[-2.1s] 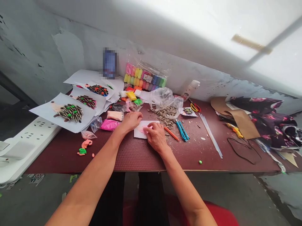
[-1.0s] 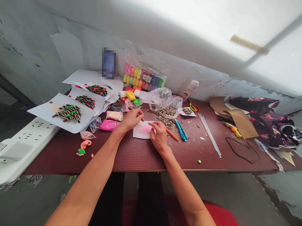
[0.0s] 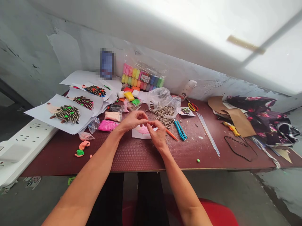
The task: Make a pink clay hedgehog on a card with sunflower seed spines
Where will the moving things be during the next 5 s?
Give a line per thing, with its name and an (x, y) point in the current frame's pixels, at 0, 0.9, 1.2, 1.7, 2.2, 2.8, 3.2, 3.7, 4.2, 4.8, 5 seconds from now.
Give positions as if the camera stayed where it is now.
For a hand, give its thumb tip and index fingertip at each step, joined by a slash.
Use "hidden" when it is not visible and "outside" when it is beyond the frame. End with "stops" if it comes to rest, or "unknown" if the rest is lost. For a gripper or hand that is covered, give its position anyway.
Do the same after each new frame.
left hand: (152, 121)/(147, 121) (139, 118)/(140, 119) (137, 118)/(139, 120) (137, 119)/(138, 120) (137, 119)/(138, 120) (136, 119)/(139, 120) (136, 119)/(139, 120) (143, 115)/(142, 116) (139, 111)/(140, 111) (137, 110)/(138, 111) (135, 111)/(137, 110)
right hand: (147, 123)/(146, 124) (144, 127)/(143, 128) (145, 129)/(142, 129) (143, 131)/(142, 132) (143, 132)/(140, 133) (150, 130)/(142, 128) (151, 133)/(143, 130) (155, 132)/(148, 125) (156, 132)/(149, 128) (144, 120)/(141, 121) (140, 119)/(139, 119)

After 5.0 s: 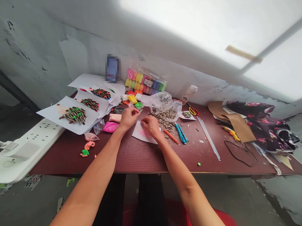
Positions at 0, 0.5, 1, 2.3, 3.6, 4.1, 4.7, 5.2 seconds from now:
left hand: (138, 114)/(139, 113) (137, 120)/(141, 116) (136, 120)/(140, 117) (137, 119)/(140, 118) (141, 117)/(145, 117) (147, 117)/(146, 119) (149, 118)/(146, 119) (146, 115)/(146, 115)
right hand: (142, 121)/(141, 122) (141, 120)/(140, 122) (151, 122)/(149, 123) (150, 130)/(144, 130) (152, 124)/(148, 120) (146, 118)/(146, 121) (147, 119)/(146, 121) (153, 122)/(152, 121)

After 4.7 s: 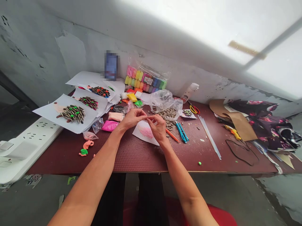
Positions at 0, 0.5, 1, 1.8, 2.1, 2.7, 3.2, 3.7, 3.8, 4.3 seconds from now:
left hand: (149, 117)/(146, 118) (146, 113)/(146, 113) (146, 110)/(143, 114) (142, 118)/(142, 120) (142, 118)/(142, 120) (142, 118)/(142, 120) (142, 118)/(142, 120) (144, 120)/(145, 122) stops
right hand: (147, 118)/(146, 120) (154, 120)/(152, 120) (150, 126)/(148, 126) (147, 127)/(146, 128) (150, 129)/(146, 126) (151, 130)/(145, 130) (150, 130)/(146, 129) (152, 130)/(146, 129) stops

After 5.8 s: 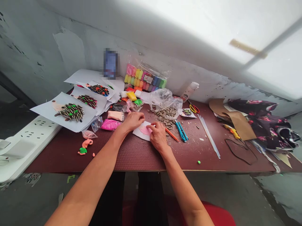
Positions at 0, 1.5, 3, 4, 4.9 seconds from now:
small clear bag of light pink clay: (130, 105) (130, 105) (130, 105) (134, 107) (142, 113)
left hand: (143, 119)/(144, 121) (143, 119)/(144, 120) (146, 108)/(142, 117) (136, 106)/(135, 104) (145, 113)/(145, 109)
right hand: (153, 131)/(146, 127) (150, 129)/(143, 128) (142, 111)/(143, 115) (147, 113)/(147, 116) (148, 112)/(148, 114)

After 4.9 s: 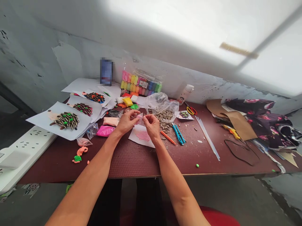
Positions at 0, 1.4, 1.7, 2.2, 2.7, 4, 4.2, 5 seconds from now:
small clear bag of light pink clay: (137, 118) (138, 122) (137, 122) (138, 121) (138, 121) (135, 118) (130, 116) (125, 118)
left hand: (140, 117)/(141, 114) (140, 117)/(140, 117) (142, 116)/(140, 116) (144, 118)/(140, 118) (144, 119)/(140, 117) (138, 113)/(136, 116) (131, 112)/(130, 111) (139, 126)/(145, 126)
right hand: (143, 117)/(143, 118) (141, 121)/(138, 121) (139, 121)/(137, 121) (139, 120)/(142, 122) (141, 121)/(142, 122) (151, 116)/(149, 117) (156, 118)/(153, 119) (155, 134)/(147, 132)

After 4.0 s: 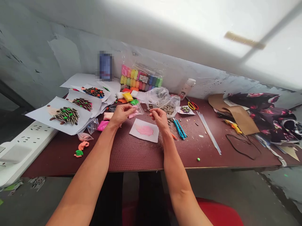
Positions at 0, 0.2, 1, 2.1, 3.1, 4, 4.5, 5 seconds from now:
small clear bag of light pink clay: (135, 112) (131, 112) (126, 114) stops
left hand: (138, 108)/(136, 111) (131, 107)/(130, 106) (139, 121)/(146, 121) stops
right hand: (151, 111)/(150, 112) (157, 113)/(154, 113) (156, 129)/(147, 127) (157, 133)/(150, 132) (155, 134)/(146, 130) (156, 134)/(148, 130) stops

